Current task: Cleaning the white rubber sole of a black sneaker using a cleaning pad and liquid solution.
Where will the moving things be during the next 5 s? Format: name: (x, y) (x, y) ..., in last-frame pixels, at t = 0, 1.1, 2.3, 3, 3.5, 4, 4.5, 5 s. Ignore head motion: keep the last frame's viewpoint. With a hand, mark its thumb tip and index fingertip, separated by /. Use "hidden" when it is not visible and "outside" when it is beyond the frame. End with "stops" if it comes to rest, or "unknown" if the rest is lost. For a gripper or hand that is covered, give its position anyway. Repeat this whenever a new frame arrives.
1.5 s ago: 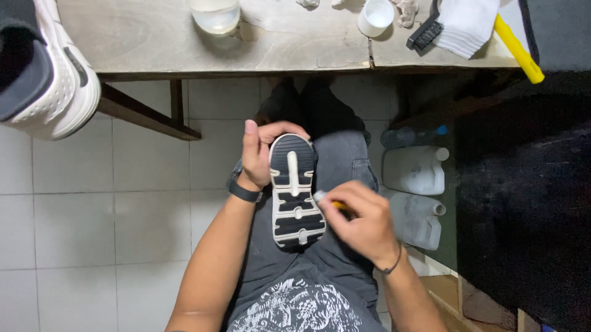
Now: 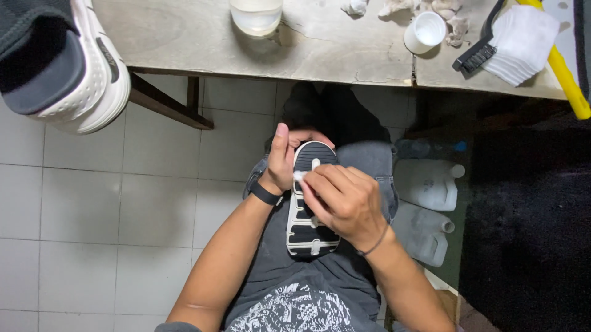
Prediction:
small crumpled cotton wad: (299, 176) (304, 183) (305, 188) (305, 196) (300, 178) (311, 189) (299, 181) (333, 191)
left hand: (282, 125)/(333, 146) (331, 123)/(329, 155) (329, 125)/(327, 158) (340, 126)/(335, 153) (339, 125)/(333, 159) (338, 129)/(336, 161) (338, 130)/(335, 161) (328, 150)/(326, 161)
right hand: (303, 179)/(304, 181) (304, 187)/(306, 187) (300, 192)/(304, 188) (303, 201)/(305, 198) (304, 180)/(303, 177) (315, 193)/(315, 190) (304, 185)/(303, 182) (338, 194)/(337, 194)

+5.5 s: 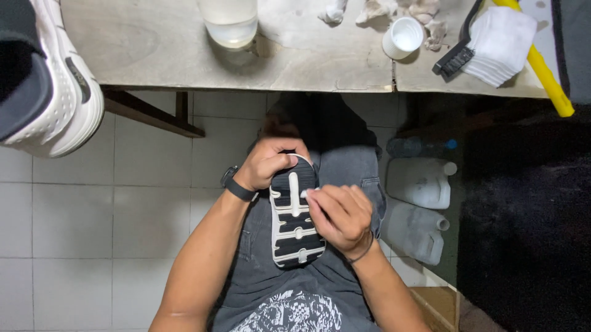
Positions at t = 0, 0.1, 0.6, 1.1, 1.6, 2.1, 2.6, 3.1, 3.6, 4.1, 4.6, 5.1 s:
black sandal with black-and-white sole: (295, 212) (294, 211) (290, 213) (289, 209) (280, 214) (284, 206) (281, 205) (277, 207) (296, 199) (306, 194) (301, 200) (301, 200)
small crumpled cotton wad: (307, 194) (310, 196) (320, 188) (332, 83) (333, 125) (334, 156) (324, 151) (314, 146) outside outside stops
thin orange pointed tool: hidden hidden hidden hidden (338, 176) (319, 188) (319, 145) (319, 94) (319, 33) (308, 19) stops
left hand: (300, 161)/(311, 165) (298, 160)/(309, 165) (290, 165)/(304, 169) (277, 179)/(293, 153) (254, 223)/(264, 167) (264, 206)/(274, 158) (261, 203)/(273, 154) (239, 202)/(257, 156) (284, 184)/(286, 142) (308, 168)/(303, 130) (432, 224)/(468, 177) (484, 170)/(520, 115)
right hand: (310, 196)/(309, 195) (316, 198)/(314, 197) (322, 191)/(321, 189) (340, 94)/(345, 89) (419, 19)/(419, 15) (343, 168)/(342, 176) (312, 175)/(305, 165) (319, 158)/(320, 163) outside (500, 81)/(507, 71) (517, 61)/(510, 67) outside

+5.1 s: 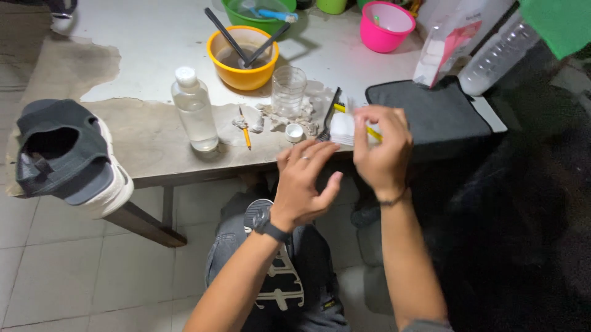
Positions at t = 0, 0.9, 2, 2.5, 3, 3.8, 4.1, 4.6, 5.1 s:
clear bottle of cleaning solution: (195, 112) (231, 173) (277, 233) (239, 177) (194, 123) stops
white square cotton pad: (360, 113) (198, 223) (248, 223) (205, 205) (212, 213) (269, 247) (262, 249) (260, 237) (297, 237)
left hand: (341, 176)/(340, 147) (192, 217)/(196, 212) (239, 230)/(234, 207) (200, 207)/(201, 198) (208, 212)/(206, 205) (256, 249)/(265, 241) (259, 247)/(254, 240) (254, 237)/(260, 238) (243, 202)/(269, 200)
right hand: (362, 115)/(355, 119) (208, 199)/(218, 162) (271, 253)/(271, 220) (219, 199)/(232, 171) (201, 142)/(222, 98) (284, 240)/(279, 226) (270, 250)/(267, 245) (263, 246)/(261, 233) (300, 236)/(294, 234)

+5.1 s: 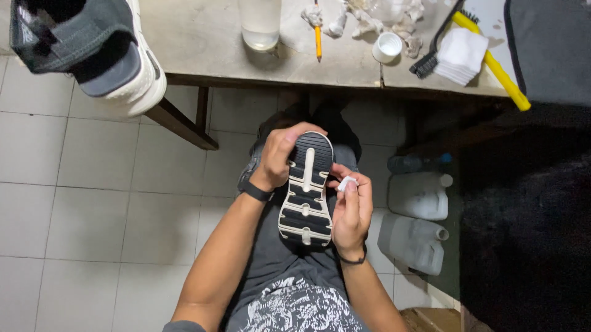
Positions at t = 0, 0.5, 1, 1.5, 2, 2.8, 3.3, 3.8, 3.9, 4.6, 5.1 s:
black sandal with black-and-white sole: (307, 190) (300, 233) (305, 247) (310, 251) (310, 260) (312, 260) (316, 260) (316, 260) (314, 259) (332, 239) (328, 240)
white square cotton pad: (347, 184) (335, 244) (344, 264) (324, 221) (322, 213) (315, 211) (328, 216) (320, 212) (313, 215) (342, 199) (348, 210)
left hand: (295, 133)/(326, 135) (305, 192)/(319, 191) (318, 201)/(341, 216) (334, 187)/(353, 201) (318, 181)/(338, 198) (312, 177)/(330, 194) (312, 179)/(331, 189) (313, 180)/(329, 193) (311, 179)/(327, 193) (334, 166)/(347, 176) (333, 168)/(349, 178)
right hand: (351, 184)/(343, 180) (338, 243)/(333, 236) (345, 266)/(348, 266) (325, 219)/(324, 220) (324, 215)/(322, 214) (318, 212)/(317, 210) (327, 216)/(329, 217) (321, 218)/(322, 212) (317, 216)/(315, 215) (344, 200)/(342, 200) (348, 208)/(346, 210)

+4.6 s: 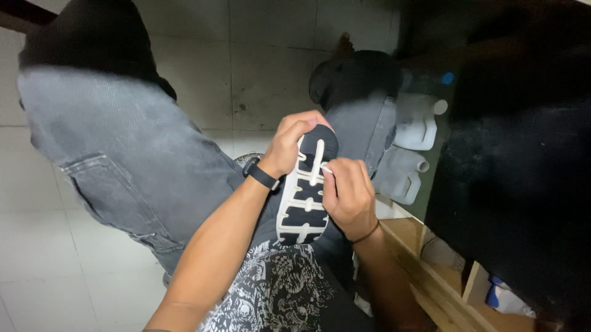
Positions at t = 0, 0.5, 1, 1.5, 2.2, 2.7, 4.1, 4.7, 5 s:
white square cotton pad: (326, 167) (333, 177) (336, 165) (336, 168) (331, 169) (334, 170) (305, 174) (301, 174) (343, 165)
right hand: (329, 170)/(326, 167) (333, 175)/(330, 176) (338, 164)/(333, 161) (336, 168)/(332, 168) (332, 169)/(329, 168) (336, 172)/(334, 169) (305, 173)/(304, 172) (303, 174)/(302, 173) (342, 163)/(342, 164)

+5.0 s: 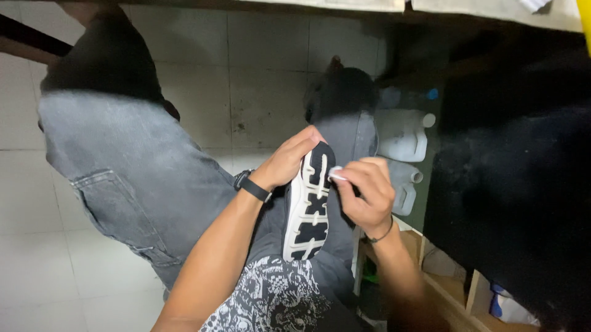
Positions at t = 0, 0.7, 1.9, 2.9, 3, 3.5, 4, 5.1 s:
white square cotton pad: (336, 173) hidden (313, 194) (303, 194) (304, 196) (309, 203) (303, 202) hidden
left hand: (317, 137)/(325, 139) (314, 137)/(320, 131) (311, 137)/(317, 144) (312, 136)/(314, 146) (311, 135)/(316, 143) (310, 135)/(314, 144) stops
right hand: (335, 172)/(336, 173) (317, 176)/(306, 169) (313, 193)/(313, 192) (304, 192)/(300, 188) (304, 187)/(299, 183) (308, 202)/(306, 200) (301, 199)/(300, 199) (296, 198)/(304, 198)

